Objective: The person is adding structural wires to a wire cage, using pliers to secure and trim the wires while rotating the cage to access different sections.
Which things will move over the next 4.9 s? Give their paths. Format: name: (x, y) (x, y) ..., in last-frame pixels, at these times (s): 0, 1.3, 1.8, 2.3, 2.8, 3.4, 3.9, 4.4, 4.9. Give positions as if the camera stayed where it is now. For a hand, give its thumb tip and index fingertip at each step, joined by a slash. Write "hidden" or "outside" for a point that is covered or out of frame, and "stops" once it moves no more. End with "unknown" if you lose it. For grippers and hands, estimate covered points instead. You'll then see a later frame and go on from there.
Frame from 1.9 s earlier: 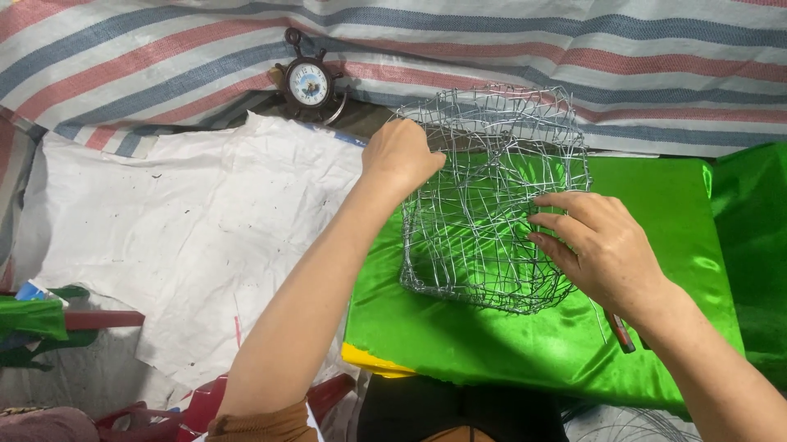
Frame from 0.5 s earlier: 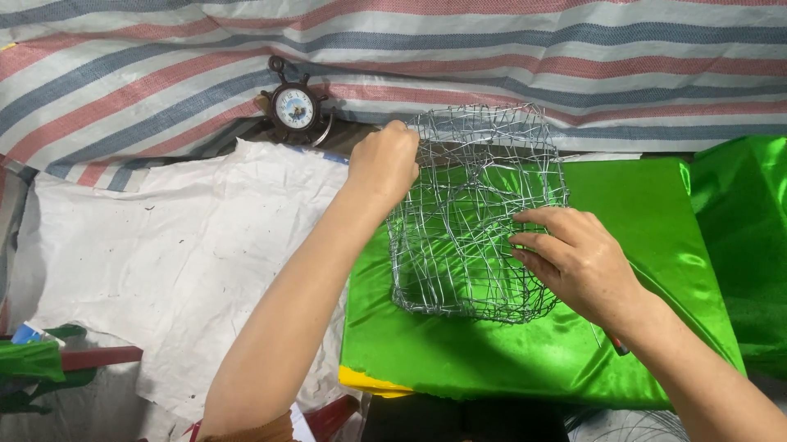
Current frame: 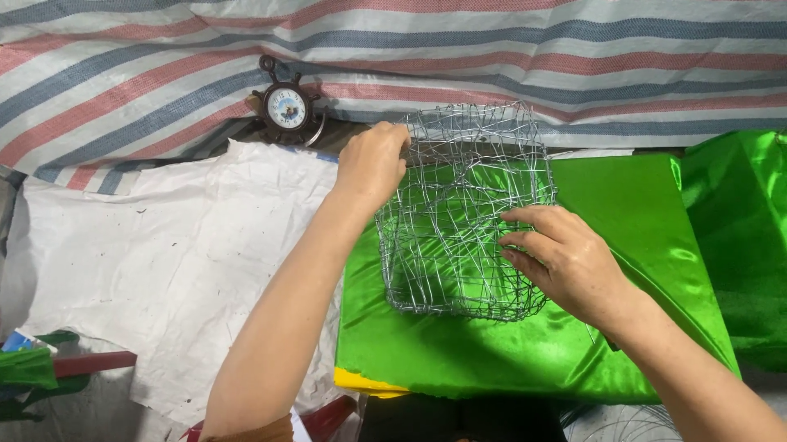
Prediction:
left hand: (394, 163)/(401, 149) (485, 304)/(482, 260) (489, 301)/(485, 267) (490, 307)/(484, 270) (474, 319)/(465, 313) (494, 295)/(496, 293) (506, 331)/(487, 296) (446, 249)/(447, 247) (450, 252)/(450, 253)
right hand: (505, 248)/(502, 239) (518, 244)/(525, 240) (510, 243)/(518, 247) (509, 241)/(524, 253) (523, 265)/(524, 244) (517, 284)/(529, 243) (519, 280)/(528, 242) (514, 281)/(523, 240) (512, 280)/(521, 241)

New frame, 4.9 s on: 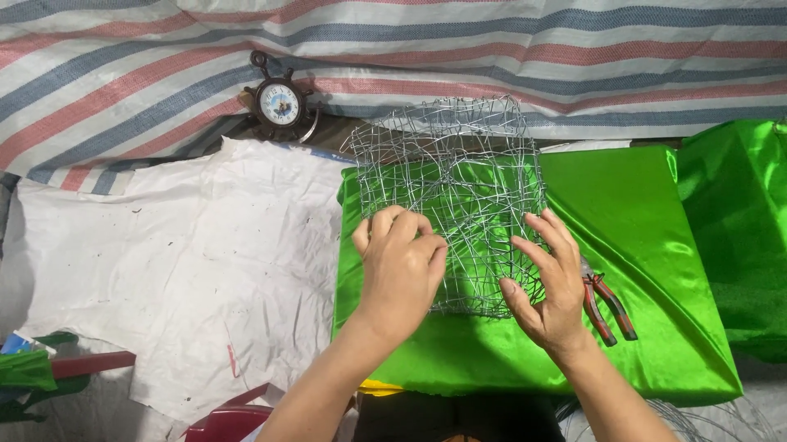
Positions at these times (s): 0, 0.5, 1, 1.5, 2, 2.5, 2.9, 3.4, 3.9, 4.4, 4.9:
thin silver wire strand: hidden hidden hidden hidden hidden hidden hidden hidden hidden (438, 267) (450, 307)
left hand: (440, 249)/(440, 251) (437, 252)/(438, 249) (418, 305)/(415, 292) (448, 309)/(433, 292) (453, 307)/(437, 300) (451, 317)/(431, 298) (408, 284)/(413, 264) (419, 255)/(423, 252) (417, 252)/(418, 248) (410, 254)/(419, 246) (411, 258)/(417, 246)
right hand: (502, 277)/(511, 238) (503, 274)/(511, 235) (495, 306)/(510, 285) (483, 309)/(481, 295) (475, 306)/(479, 300) (481, 303)/(487, 300) (427, 300)/(446, 295) (433, 269)/(444, 292) (436, 283)/(441, 303) (440, 284)/(436, 275) (450, 332)/(452, 322)

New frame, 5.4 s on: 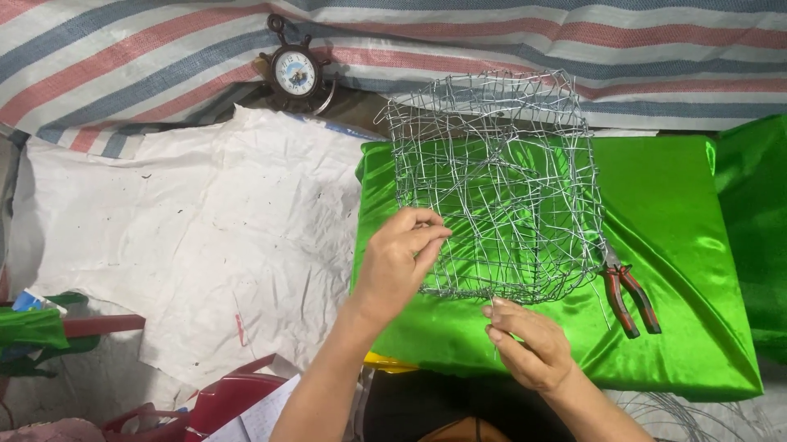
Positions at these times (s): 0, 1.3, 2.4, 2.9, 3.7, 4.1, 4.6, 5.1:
thin silver wire strand: (493, 307) (492, 305) (482, 307) (480, 305) (483, 302) (486, 296) (483, 287) (485, 287)
left hand: (442, 238)/(449, 227) (463, 291)/(454, 279) (468, 296)/(457, 277) (446, 288)/(462, 267) (437, 290)/(446, 276) (441, 290)/(447, 278) (472, 302)/(459, 260) (487, 288)/(404, 261)
right hand: (495, 332)/(492, 330) (490, 319)/(495, 311) (479, 329)/(484, 317) (495, 315)/(475, 308) (480, 322)/(477, 316) (496, 312)/(501, 296) (487, 298)/(493, 282) (486, 292)/(491, 279)

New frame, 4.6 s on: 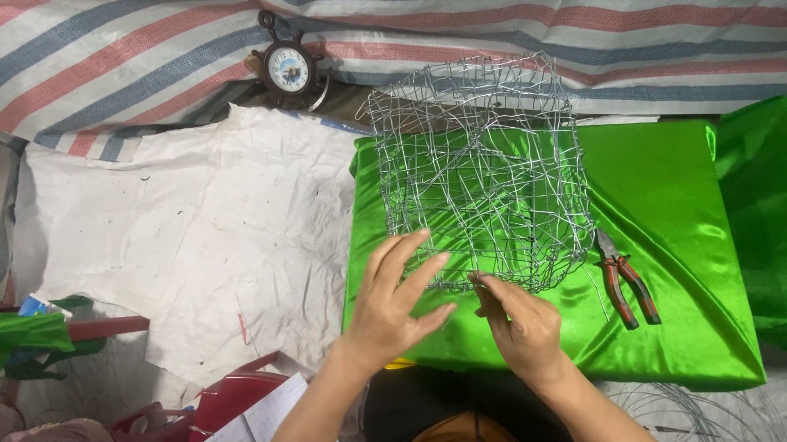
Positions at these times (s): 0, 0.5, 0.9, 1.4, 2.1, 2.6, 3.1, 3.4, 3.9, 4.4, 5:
wire mesh cage: (481, 174) (486, 174) (484, 169) (487, 169) (489, 168) (485, 166) (485, 165) (484, 164) (484, 165) (482, 164) (490, 162)
thin silver wire strand: (473, 282) (474, 282) (476, 283) (469, 292) (462, 293) (459, 287) (457, 283) (457, 283) (455, 282) (456, 280) (471, 283)
left hand: (459, 299)/(444, 256) (476, 284)/(388, 258) (472, 285)/(388, 254) (456, 302)/(387, 267) (457, 318)/(450, 304) (462, 289)/(462, 289) (457, 288)/(458, 287) (451, 287)/(451, 287) (446, 286)/(447, 283) (450, 285)/(452, 282) (460, 285)/(460, 284)
right hand: (478, 294)/(483, 278) (477, 287)/(481, 275) (484, 294)/(489, 280) (480, 314)/(473, 301) (485, 292)/(485, 292) (486, 286)/(484, 290) (484, 285)/(484, 294) (482, 284)/(484, 295) (482, 284)/(482, 294) (486, 280)/(485, 283) (501, 276)/(496, 278)

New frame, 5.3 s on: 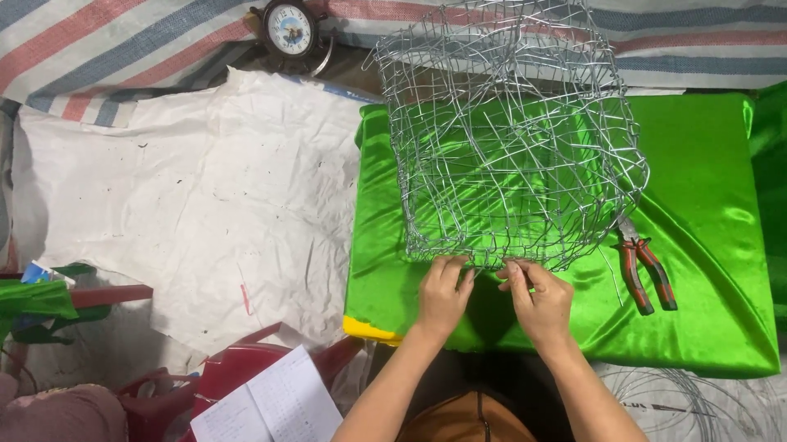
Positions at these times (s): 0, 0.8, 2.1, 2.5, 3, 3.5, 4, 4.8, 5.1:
left hand: (471, 267)/(467, 260) (472, 285)/(464, 262) (474, 279)/(477, 268) (472, 276)/(475, 268) (471, 277)/(474, 271) (460, 280)/(457, 265) (459, 268)/(455, 264) (445, 270)/(447, 266) (451, 274)/(451, 270)

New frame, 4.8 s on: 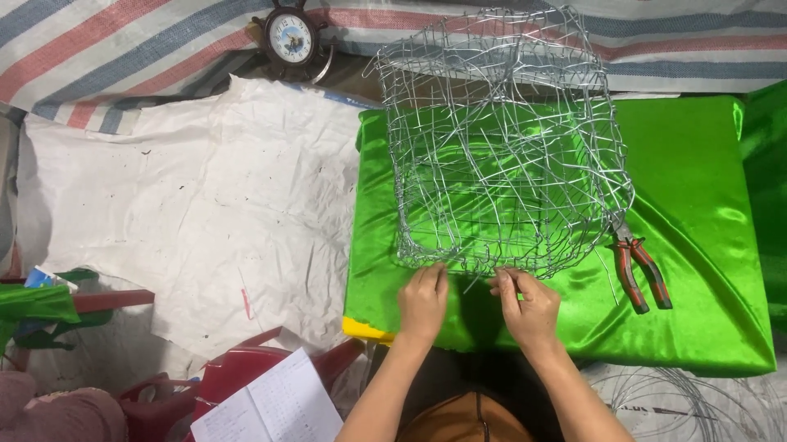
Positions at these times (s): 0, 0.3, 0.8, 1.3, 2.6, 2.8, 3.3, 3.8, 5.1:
wire mesh cage: (503, 145) (501, 148) (523, 148) (539, 150) (525, 145) (527, 142) (532, 134) (526, 131) (524, 132)
left hand: (444, 271)/(445, 268) (449, 275)/(449, 271) (389, 233)/(392, 221) (424, 199)/(428, 195) (411, 180)/(442, 175) (403, 181)/(440, 171) (413, 198)/(457, 185) (419, 200)/(456, 182) (459, 194)/(466, 178)
right hand: (503, 272)/(497, 278) (508, 273)/(500, 279) (547, 266)/(540, 269) (578, 257)/(565, 260) (545, 266)/(535, 271) (549, 263)/(538, 267) (568, 245)/(557, 249) (560, 238)/(547, 240) (561, 239)/(550, 240)

